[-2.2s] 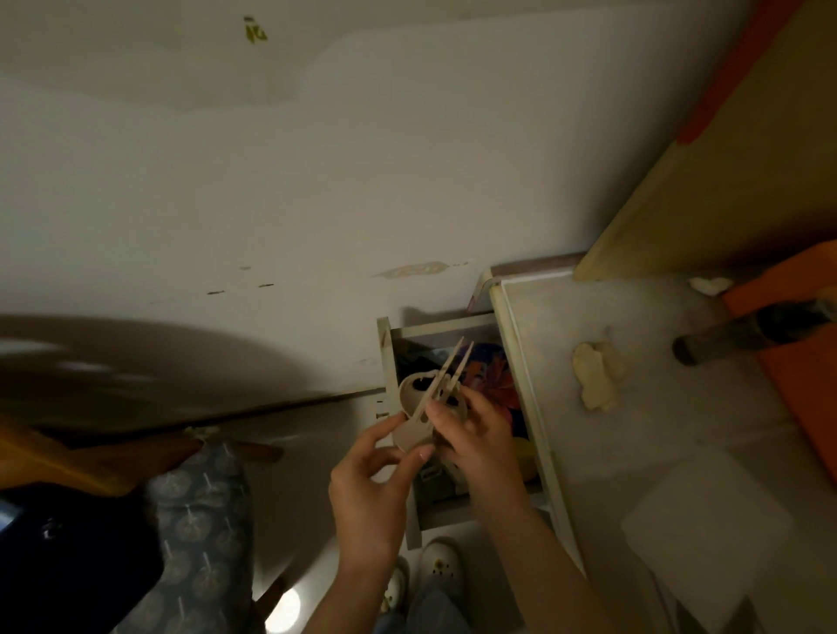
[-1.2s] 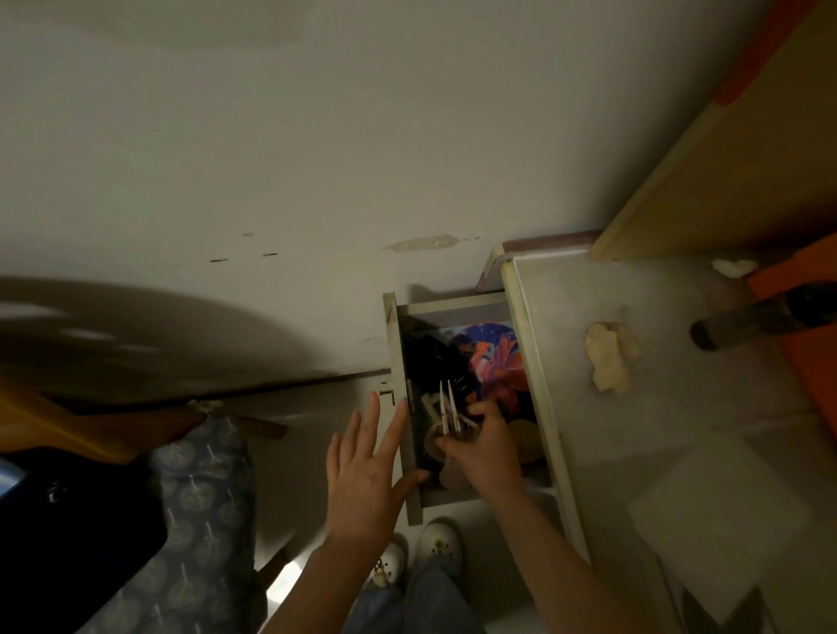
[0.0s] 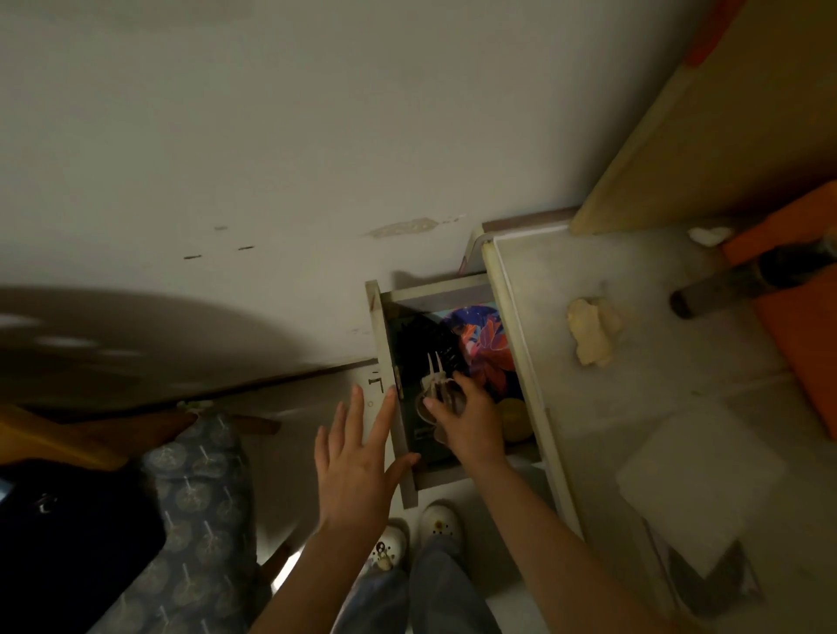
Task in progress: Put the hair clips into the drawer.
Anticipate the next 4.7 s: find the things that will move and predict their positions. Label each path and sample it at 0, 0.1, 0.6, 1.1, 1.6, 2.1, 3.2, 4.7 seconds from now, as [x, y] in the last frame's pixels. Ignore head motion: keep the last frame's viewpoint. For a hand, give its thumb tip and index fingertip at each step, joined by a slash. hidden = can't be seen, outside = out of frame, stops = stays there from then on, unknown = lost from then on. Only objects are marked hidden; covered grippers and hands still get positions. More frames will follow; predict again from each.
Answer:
left hand: [418, 445]/[380, 387] [418, 445]/[382, 386] [417, 387]/[396, 319] [679, 429]/[672, 294] outside outside outside outside
right hand: [427, 396]/[445, 370] [427, 396]/[450, 366] [461, 371]/[480, 319] [781, 444]/outside unknown

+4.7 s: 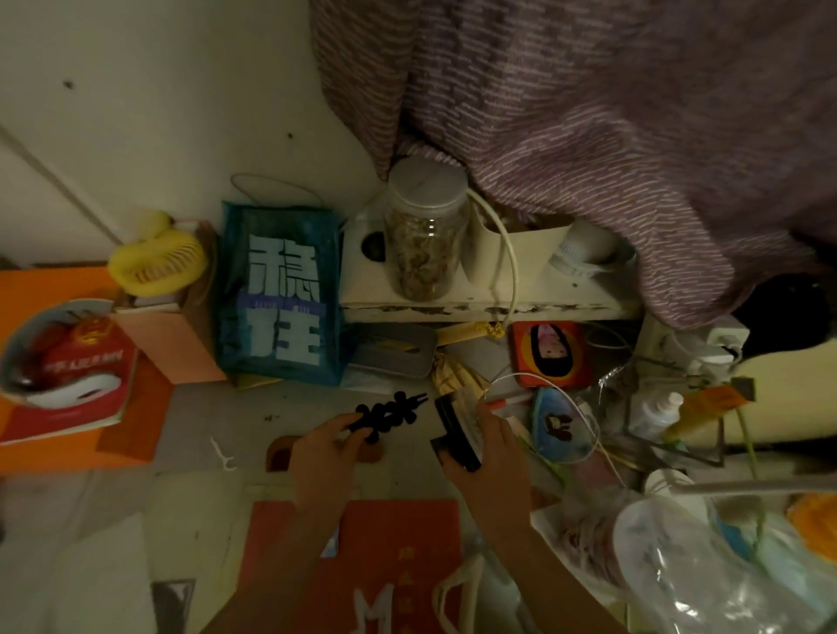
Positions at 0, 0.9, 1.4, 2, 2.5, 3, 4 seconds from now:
black flower hair clip: [388, 416] outside outside outside outside outside outside
black and clear claw clip: [459, 429] [180, 606] outside outside outside outside outside
left hand: [364, 427]/[360, 414] outside outside outside outside outside outside
right hand: [436, 448]/[473, 407] outside/[178, 552] outside outside outside outside outside

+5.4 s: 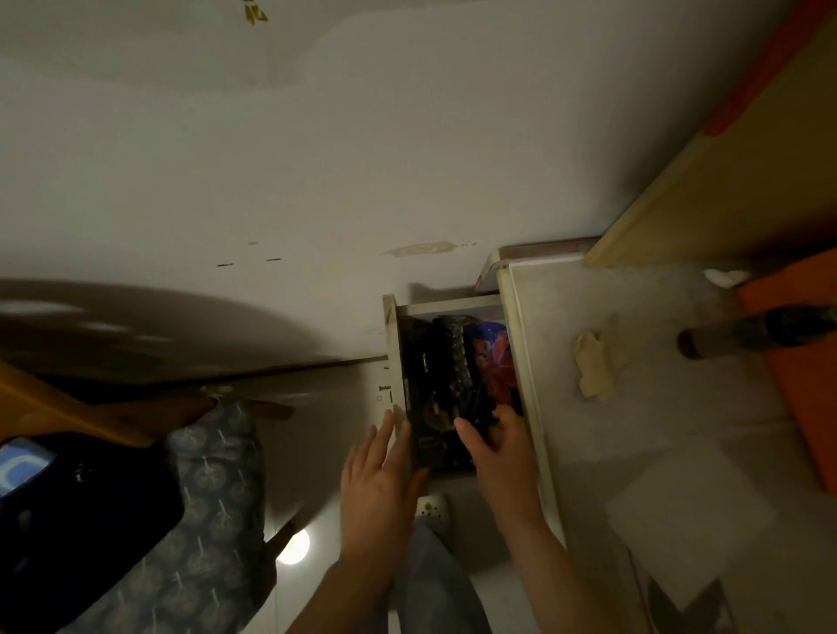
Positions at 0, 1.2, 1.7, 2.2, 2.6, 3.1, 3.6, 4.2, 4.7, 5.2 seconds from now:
black flower hair clip: [473, 441] [431, 452] [429, 448] hidden hidden hidden hidden hidden hidden hidden
left hand: [430, 463]/[406, 408] [416, 480]/[402, 423] [418, 458]/[408, 404] [492, 537]/[509, 467] outside outside outside outside outside outside
right hand: [457, 418]/[467, 400] [421, 430]/[440, 416] [455, 437]/[475, 408] [548, 558]/[600, 512] outside outside outside outside outside outside

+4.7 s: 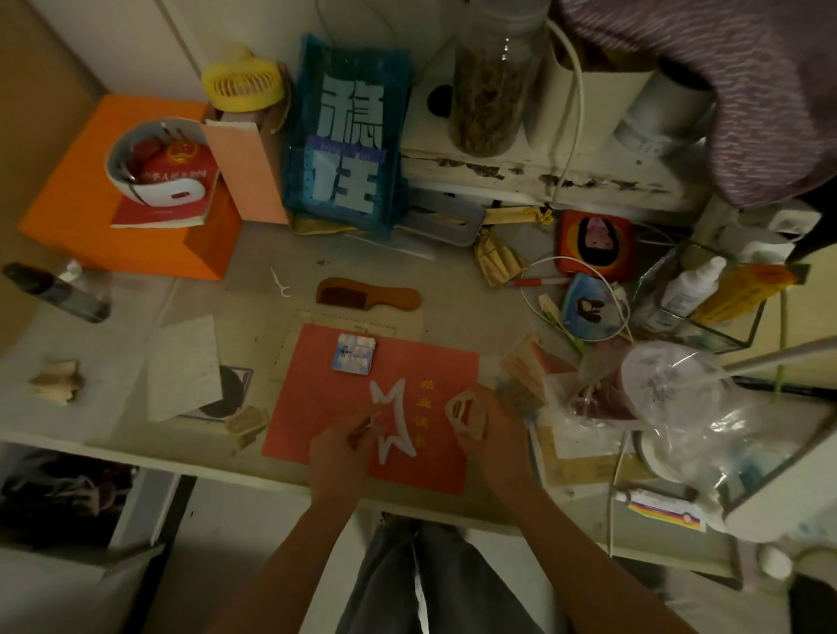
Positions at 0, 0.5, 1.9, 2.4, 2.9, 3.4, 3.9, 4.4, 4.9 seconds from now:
pale blue star hair clip: [391, 420] [346, 383] outside outside outside outside outside outside outside
beige triangular claw clip: [466, 413] [421, 356] outside [25, 497] [18, 479] [33, 464] [15, 460] [52, 457] [52, 457]
left hand: [373, 423]/[376, 414] [328, 390]/[321, 365] outside outside outside [9, 599]/outside outside outside outside
right hand: [459, 430]/[467, 392] [405, 365]/[422, 315] outside [13, 521]/outside [19, 493]/outside [42, 475]/outside [3, 497]/outside outside outside

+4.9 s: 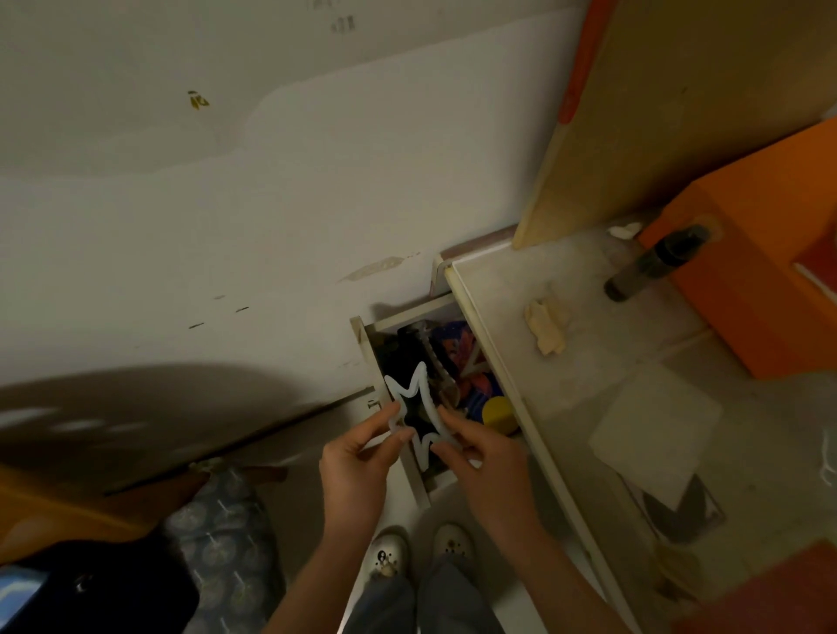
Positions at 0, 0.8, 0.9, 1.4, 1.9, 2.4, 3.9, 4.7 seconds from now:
pale blue star hair clip: [418, 416] [474, 412] [473, 410] [469, 406] [475, 403] [481, 397] hidden hidden
white top desk drawer: [432, 388] [432, 388] [432, 388] [432, 388] [432, 388] [432, 388] [444, 386] [460, 379]
left hand: [409, 435]/[401, 402] [430, 465]/[395, 408] [429, 481]/[400, 415] [427, 482]/[399, 418] [426, 472]/[388, 403] [419, 444]/[393, 404] [399, 437]/[394, 420] [428, 408]/[432, 371]
right hand: [431, 444]/[436, 403] [472, 434]/[485, 424] [475, 431]/[488, 423] [456, 424]/[474, 417] [460, 444]/[485, 423] [430, 475]/[496, 436] [429, 459]/[485, 466] [475, 433]/[511, 454]

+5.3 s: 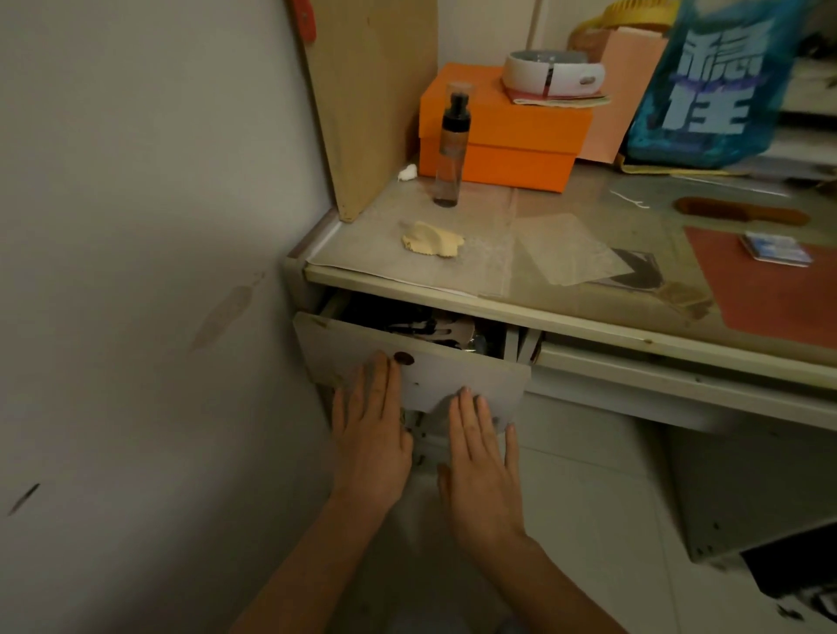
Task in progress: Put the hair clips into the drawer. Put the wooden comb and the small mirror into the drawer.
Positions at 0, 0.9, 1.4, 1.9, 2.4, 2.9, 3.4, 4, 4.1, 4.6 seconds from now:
white top desk drawer: [413, 350] [427, 331] [427, 332] [427, 332] [427, 332] [427, 332] [427, 332] [427, 332] [427, 332] hidden
white second drawer with 3D booklet: hidden [416, 381] [419, 389] [418, 388] [408, 407] [399, 425] [398, 431] [412, 418] stops
left hand: [403, 414]/[381, 356] [410, 380]/[398, 332] [410, 387]/[405, 346] [408, 395]/[402, 378] [393, 436]/[385, 430] [385, 465]/[373, 465] [381, 472]/[372, 474] [385, 445]/[372, 430] [375, 431]/[366, 427] [426, 160]/[406, 216]
right hand: [448, 453]/[467, 392] [456, 389]/[473, 333] [454, 399]/[466, 354] [451, 409]/[458, 389] [438, 457]/[451, 438] [430, 492]/[444, 477] [424, 496]/[440, 494] [426, 469]/[429, 441] [422, 463]/[426, 429] [495, 279]/[499, 233]

